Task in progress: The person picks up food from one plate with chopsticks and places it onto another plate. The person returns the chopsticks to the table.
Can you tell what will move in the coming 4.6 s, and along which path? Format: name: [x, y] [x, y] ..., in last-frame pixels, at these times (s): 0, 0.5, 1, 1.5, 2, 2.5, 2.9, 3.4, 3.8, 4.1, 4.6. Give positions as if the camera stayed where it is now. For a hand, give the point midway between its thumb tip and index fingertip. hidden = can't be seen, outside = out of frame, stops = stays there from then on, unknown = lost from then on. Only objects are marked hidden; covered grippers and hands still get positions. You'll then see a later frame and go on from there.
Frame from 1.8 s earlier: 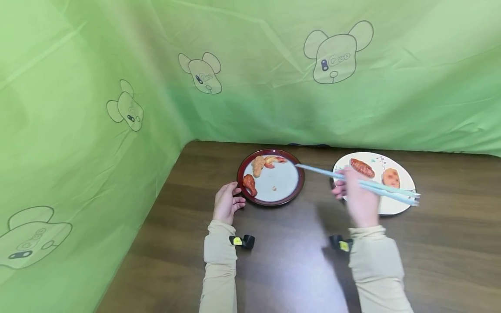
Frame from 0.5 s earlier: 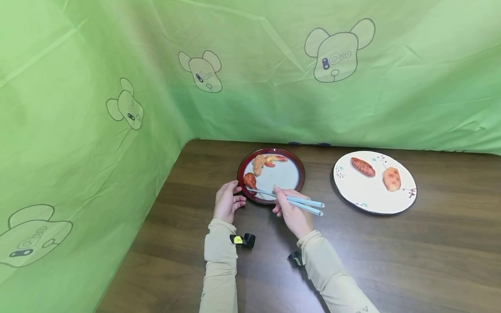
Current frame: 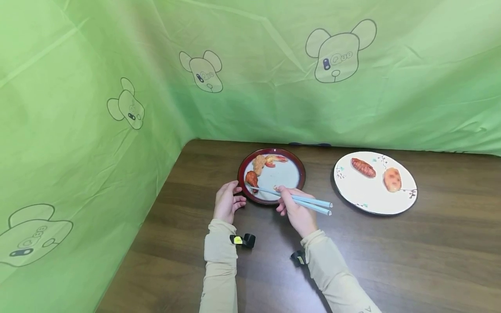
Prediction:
pair of light blue chopsticks: [291, 197] [326, 186] [398, 182] [420, 189] [445, 201] [458, 211] [461, 212] [455, 200] [355, 178] [312, 165] [298, 158]
reddish-brown chicken drumstick: [252, 181] [277, 158] [336, 144] [350, 160] [368, 180] [383, 191] [386, 192] stops
right hand: [283, 190] [319, 173] [390, 163] [406, 173] [424, 190] [440, 210] [447, 204] [446, 192] [343, 177] [307, 164] [291, 155]

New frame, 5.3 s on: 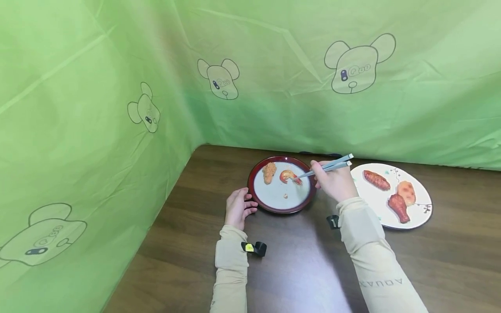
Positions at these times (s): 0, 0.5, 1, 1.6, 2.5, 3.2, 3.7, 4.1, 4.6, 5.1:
pair of light blue chopsticks: [323, 169] [319, 171] [319, 176] [367, 183] [450, 208] [434, 207] [434, 207] [445, 208] [430, 204] [345, 189]
orange shrimp: [290, 177] [287, 177] [286, 178] [313, 171] [379, 192] [381, 195] stops
right hand: [317, 168] [311, 170] [314, 172] [357, 176] [435, 201] [426, 203] [427, 200] [431, 200] [413, 191] [335, 182]

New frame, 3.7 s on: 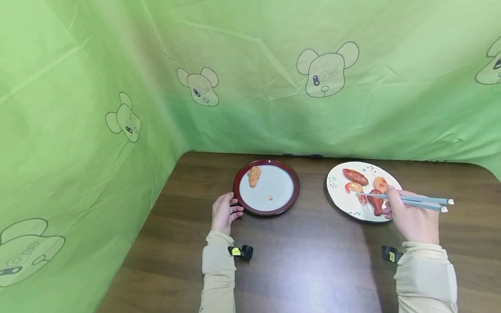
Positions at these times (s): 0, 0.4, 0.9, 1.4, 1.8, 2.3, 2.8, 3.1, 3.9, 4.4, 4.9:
pair of light blue chopsticks: [403, 199] [413, 199] [398, 196] [323, 187] [297, 181] [289, 180] [279, 179] [280, 179] [286, 179] [335, 179] [414, 203]
golden breaded fried chicken piece: [254, 176] [254, 176] [254, 176] [254, 176] [254, 176] [254, 176] [251, 176] [252, 176] [254, 171] [290, 162] [346, 178]
right hand: [397, 193] [400, 193] [383, 185] [314, 181] [291, 176] [283, 174] [276, 174] [277, 174] [282, 172] [329, 169] [401, 190]

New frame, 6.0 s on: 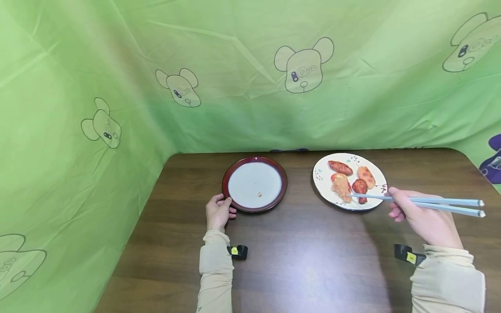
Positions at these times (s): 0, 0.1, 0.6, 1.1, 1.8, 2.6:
pair of light blue chopsticks: [413, 201] [414, 201] [365, 202] [309, 231] [300, 240] [303, 239]
right hand: [398, 199] [400, 199] [350, 199] [301, 227] [306, 241] [312, 241]

